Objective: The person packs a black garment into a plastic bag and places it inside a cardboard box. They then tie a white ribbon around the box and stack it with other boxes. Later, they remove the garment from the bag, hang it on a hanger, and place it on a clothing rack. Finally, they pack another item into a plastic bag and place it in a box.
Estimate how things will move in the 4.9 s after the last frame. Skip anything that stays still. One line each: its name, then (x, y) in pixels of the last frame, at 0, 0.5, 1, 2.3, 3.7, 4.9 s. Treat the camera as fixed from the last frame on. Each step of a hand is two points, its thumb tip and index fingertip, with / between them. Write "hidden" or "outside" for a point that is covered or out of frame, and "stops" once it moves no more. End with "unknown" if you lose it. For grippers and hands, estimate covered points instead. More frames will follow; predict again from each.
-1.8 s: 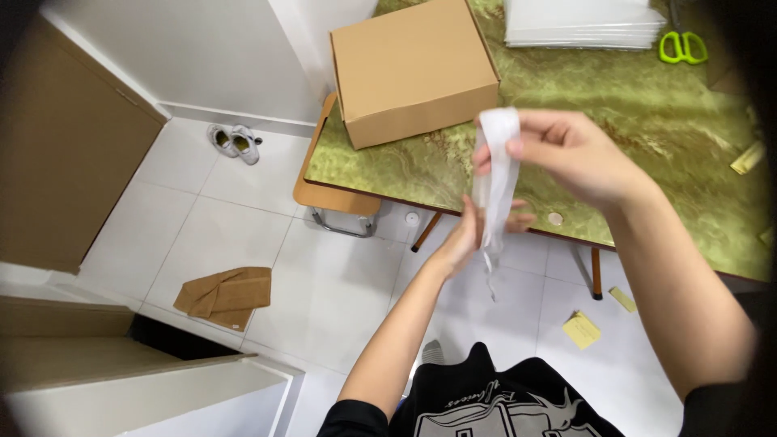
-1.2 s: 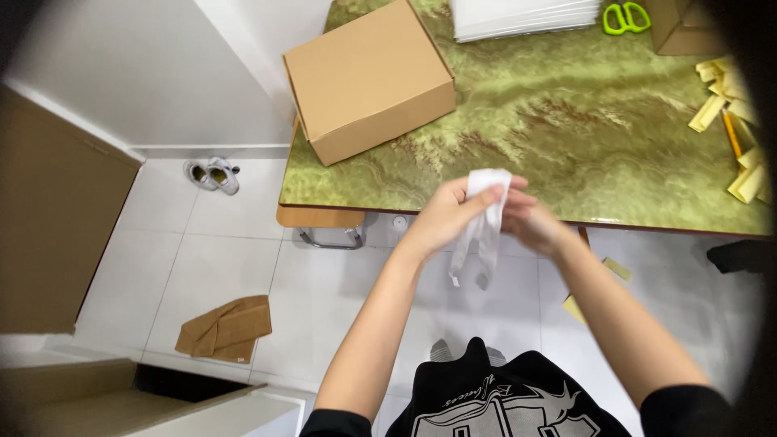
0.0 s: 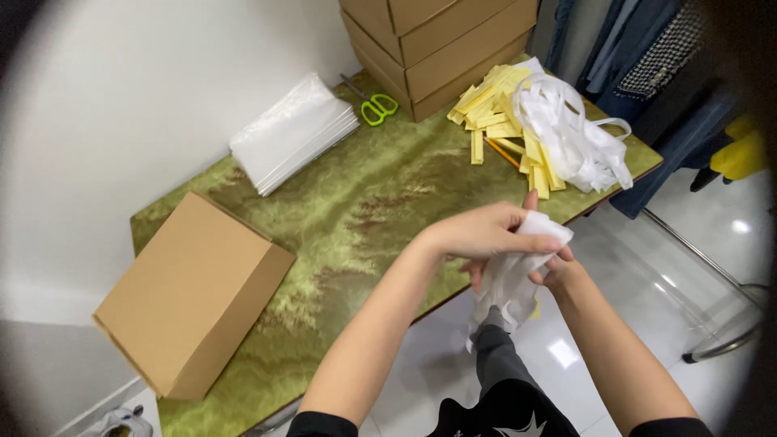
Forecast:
white ribbon: (516, 261) (583, 135) (555, 140) hidden hidden hidden
brown cardboard box with hinged lid: (192, 295) (192, 295) (192, 295) (216, 285) (183, 240) (180, 236)
clear plastic zip bag: hidden hidden hidden hidden (238, 267) (201, 251)
black drawstring pants: hidden hidden hidden hidden (147, 251) (176, 250)
left hand: (563, 249)/(557, 266) (560, 108)/(560, 107) (479, 118)/(476, 113) (248, 337)/(254, 338) outside/(19, 185) (142, 307)/(100, 322)
right hand: (535, 200)/(481, 212) (582, 143)/(582, 146) (555, 116)/(561, 109) (285, 235)/(285, 231) (318, 240)/(320, 231) (229, 207)/(227, 187)

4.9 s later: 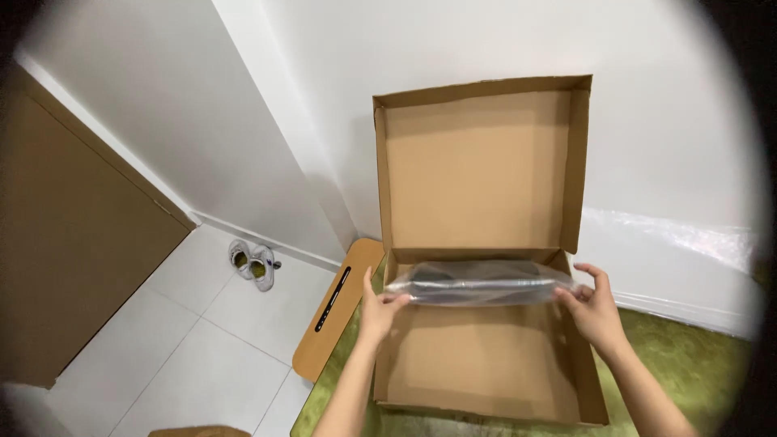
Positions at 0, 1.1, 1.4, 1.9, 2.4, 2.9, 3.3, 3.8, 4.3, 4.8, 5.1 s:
clear plastic zip bag: (480, 285) (501, 435) outside outside outside outside outside outside outside outside outside
black drawstring pants: (476, 279) (476, 326) (476, 326) (476, 326) (476, 326) (476, 326) (476, 326) (476, 326) (476, 326) (476, 326) (491, 334)
left hand: (409, 297)/(370, 267) outside outside outside outside outside outside outside outside outside (431, 387)/(435, 377)
right hand: (559, 291)/(574, 269) outside outside outside outside outside outside outside outside outside (484, 362)/(490, 365)

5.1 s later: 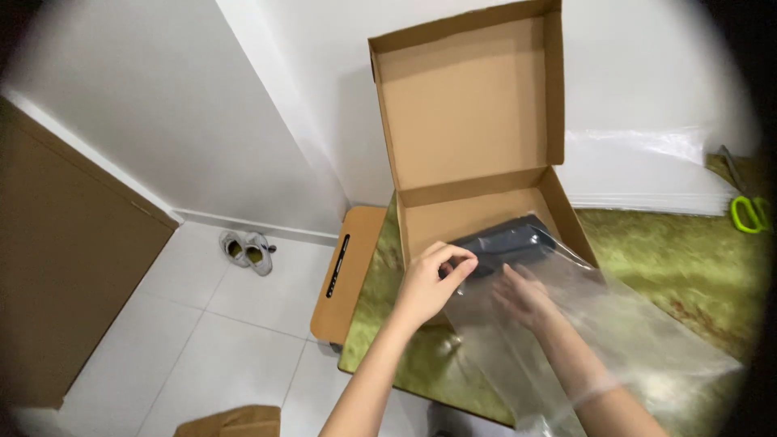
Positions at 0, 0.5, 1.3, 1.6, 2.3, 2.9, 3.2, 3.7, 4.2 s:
clear plastic zip bag: (565, 322) (540, 311) (534, 249) (530, 244) (480, 255) (484, 250) (494, 235) (485, 250) (488, 261)
black drawstring pants: (500, 246) (511, 264) (506, 229) (509, 224) (519, 252) (507, 256) (544, 265) (613, 264) (630, 268)
left hand: (473, 263)/(473, 257) (446, 250)/(449, 237) (399, 197)/(399, 202) (392, 197)/(405, 201) (352, 187)/(354, 185) (406, 125)/(415, 134) (374, 132)/(382, 139) (361, 162)/(363, 166) (366, 182)/(370, 189)
right hand: (501, 264)/(504, 271) (478, 228)/(500, 267) (483, 205)/(475, 209) (487, 203)/(482, 208) (502, 241)/(505, 235) (488, 246)/(482, 206) (527, 250)/(534, 229) (595, 251)/(608, 243) (615, 257)/(650, 229)

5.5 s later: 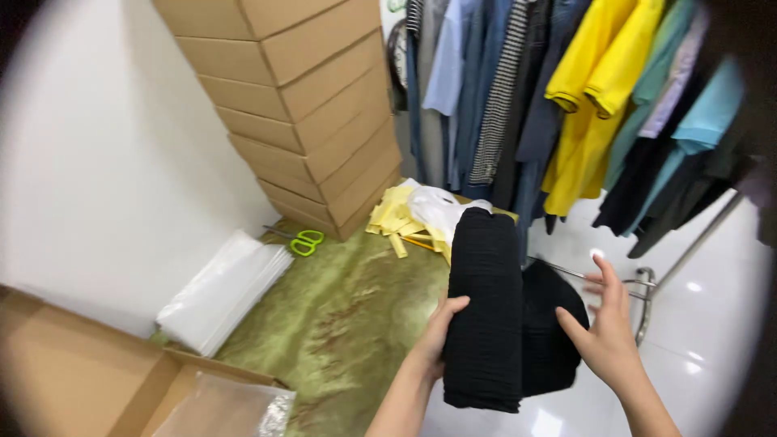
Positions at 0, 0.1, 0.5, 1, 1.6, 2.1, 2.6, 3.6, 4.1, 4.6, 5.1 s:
black drawstring pants: (495, 310) (532, 310) (643, 321) (738, 243) (701, 161) (694, 155) (699, 142) (698, 136) (698, 140) (666, 144) (679, 121)
left hand: (464, 301)/(469, 287) (509, 290)/(518, 294) (642, 278)/(651, 300) (682, 202)/(647, 141) (621, 136)/(626, 133) (663, 151)/(670, 91) (669, 119)/(668, 120) (642, 105)/(638, 106) (701, 103)/(665, 76) (625, 129)/(627, 121) (639, 86)/(642, 87)
right hand: (561, 313)/(595, 259) (582, 323)/(598, 259) (701, 337)/(678, 274) (768, 241)/(745, 253) (773, 179)/outside (736, 131)/(714, 141) (741, 145)/outside (747, 124)/(760, 66) (732, 102)/(714, 115) (687, 115)/(676, 109) (698, 118)/(722, 76)

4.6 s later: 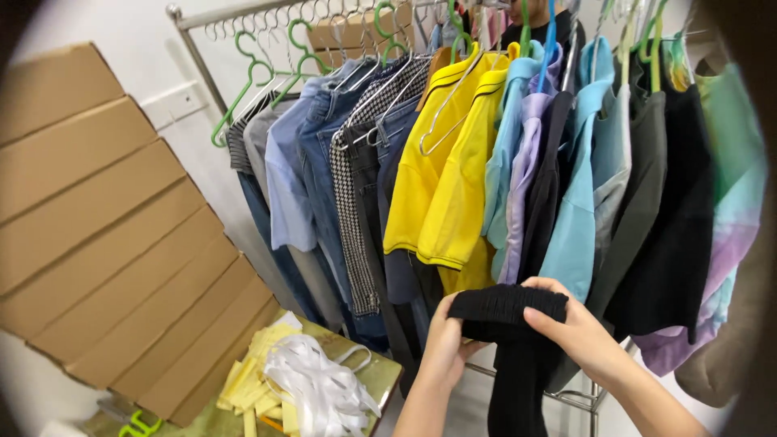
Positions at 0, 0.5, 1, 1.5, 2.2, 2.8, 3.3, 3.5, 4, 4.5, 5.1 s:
black drawstring pants: (512, 340) (512, 328) (503, 316) (538, 283) (476, 232) (466, 241) (481, 270) (488, 281) (517, 337) (588, 356) (655, 393)
silver metal hanger: (452, 100) (452, 100) (452, 100) (452, 100) (458, 107) (452, 104) (449, 113) (495, 155) (674, 223) outside outside
left hand: (467, 311)/(473, 295) (468, 264)/(472, 265) (469, 241)/(470, 233) (456, 279)/(455, 272) (473, 204)/(476, 194) (462, 217)/(453, 216) (475, 230)/(465, 230) (478, 240)/(468, 239) (533, 241)/(517, 244) (597, 261)/(583, 261) (632, 300)/(617, 290)
right hand: (525, 311)/(519, 289) (529, 332)/(545, 276) (561, 254)/(549, 248) (598, 164)/(589, 159) (457, 57)/(491, 43) (467, 59)/(483, 37) (449, 57)/(462, 25) (483, 90)/(485, 58) (763, 190)/(729, 176) outside outside

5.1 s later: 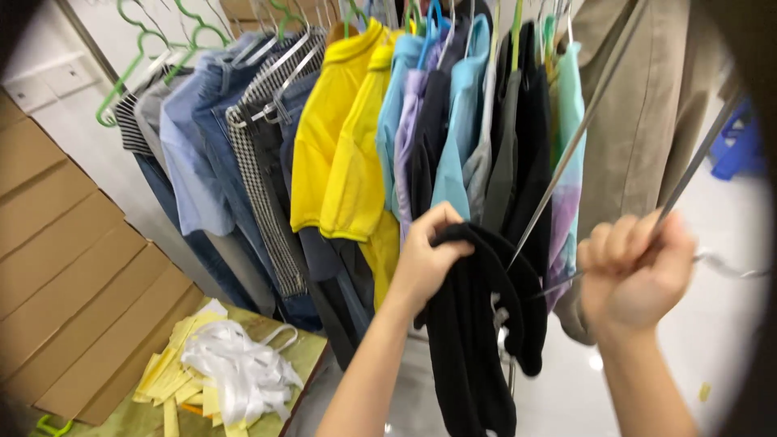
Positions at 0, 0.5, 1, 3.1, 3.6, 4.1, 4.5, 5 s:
black drawstring pants: (480, 322) (480, 302) (456, 307) hidden (322, 210) (339, 130) (365, 137) (381, 140)
silver metal hanger: (631, 170) (559, 279) (560, 272) hidden (407, 73) (399, 36) stops
left hand: (469, 248)/(456, 240) (424, 231)/(415, 238) (360, 222)/(353, 237) (352, 133)/(379, 135) (307, 143)/(343, 141) (341, 167)/(339, 132) (361, 177)/(365, 147) (374, 211)/(379, 213)
right hand: (673, 214)/(639, 260) (580, 279)/(573, 306) (571, 267)/(591, 303) unknown

